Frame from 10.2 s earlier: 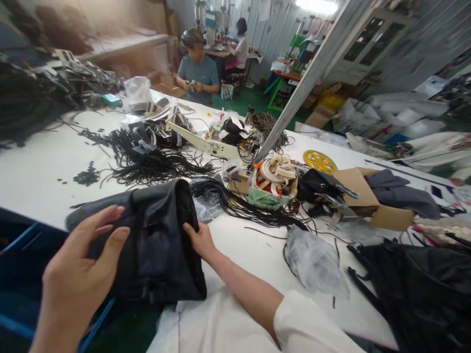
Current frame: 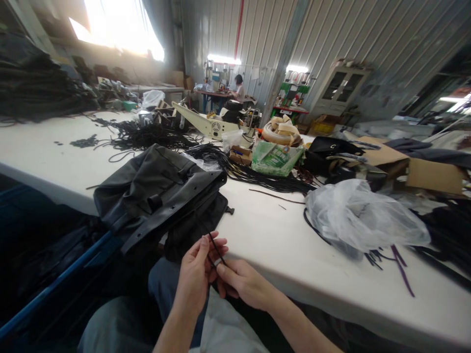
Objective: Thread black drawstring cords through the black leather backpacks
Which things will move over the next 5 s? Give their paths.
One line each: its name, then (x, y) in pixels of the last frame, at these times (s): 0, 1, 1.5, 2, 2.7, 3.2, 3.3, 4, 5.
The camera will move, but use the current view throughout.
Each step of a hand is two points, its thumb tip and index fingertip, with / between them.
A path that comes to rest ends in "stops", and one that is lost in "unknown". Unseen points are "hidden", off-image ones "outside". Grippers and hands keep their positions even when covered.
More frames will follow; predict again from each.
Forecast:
black drawstring cord: (219, 257) (223, 254) (250, 252) (245, 252) (247, 249) (243, 254) (242, 255) (240, 259) (265, 259)
left hand: (209, 234)/(215, 233) (166, 192)/(170, 196) (204, 192)/(205, 198) (230, 205)/(226, 218) (192, 214)/(190, 212) (186, 206)/(186, 210) (185, 206)/(186, 209) (187, 205)/(186, 206) (191, 217)/(187, 211)
right hand: (216, 263)/(214, 286) (273, 284)/(268, 287) (276, 238)/(270, 227) (218, 207)/(212, 205) (221, 193)/(222, 198) (205, 210)/(208, 210) (203, 208)/(205, 212) (187, 220)/(191, 223) (181, 220)/(183, 225)

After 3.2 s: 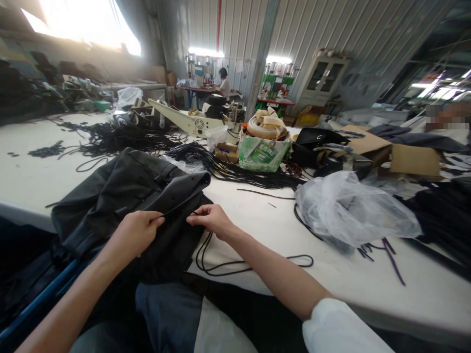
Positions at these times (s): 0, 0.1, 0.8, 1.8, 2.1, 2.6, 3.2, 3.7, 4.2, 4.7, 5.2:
black leather backpack: (132, 208) (132, 208) (132, 210) (131, 211) (134, 208) (131, 208) (134, 210) (133, 209) (131, 211) (125, 220) (125, 220)
black drawstring cord: (230, 266) (229, 267) (226, 273) (255, 269) (259, 267) (259, 266) (238, 268) (235, 269) (229, 259) (216, 267) (199, 267)
left hand: (163, 218)/(166, 221) (162, 218)/(165, 220) (161, 218)/(162, 218) (165, 233)/(163, 223) (163, 232)/(162, 228) (160, 208)/(163, 207) (189, 203)/(188, 196) (187, 200)/(187, 197) (178, 183)/(179, 188) (166, 162)/(170, 164) (147, 168)/(150, 170)
right hand: (185, 220)/(190, 219) (183, 219)/(186, 222) (163, 234)/(170, 236) (157, 235)/(161, 240) (155, 236)/(157, 238) (184, 219)/(180, 226) (198, 204)/(195, 208) (192, 202)/(192, 206) (190, 207)/(191, 206) (160, 189)/(152, 181) (139, 197)/(154, 210)

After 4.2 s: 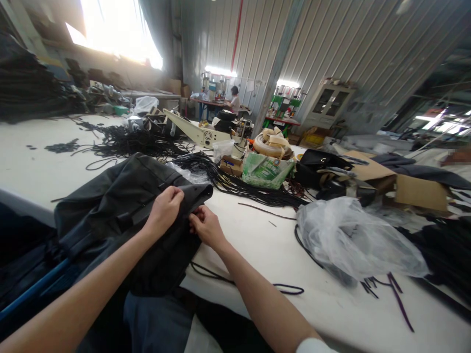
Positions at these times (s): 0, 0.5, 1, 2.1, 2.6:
black leather backpack: (134, 216) (127, 225) stops
black drawstring cord: (224, 278) (212, 286) (194, 284) (171, 272) (140, 204)
left hand: (182, 193)/(183, 198) (176, 174)/(179, 176) (157, 177)/(159, 179) (142, 188)/(160, 187) (72, 48)/(64, 55)
right hand: (190, 218)/(192, 217) (166, 199)/(160, 190) (146, 205)/(157, 218) (131, 215)/(141, 234) (107, 155)/(125, 170)

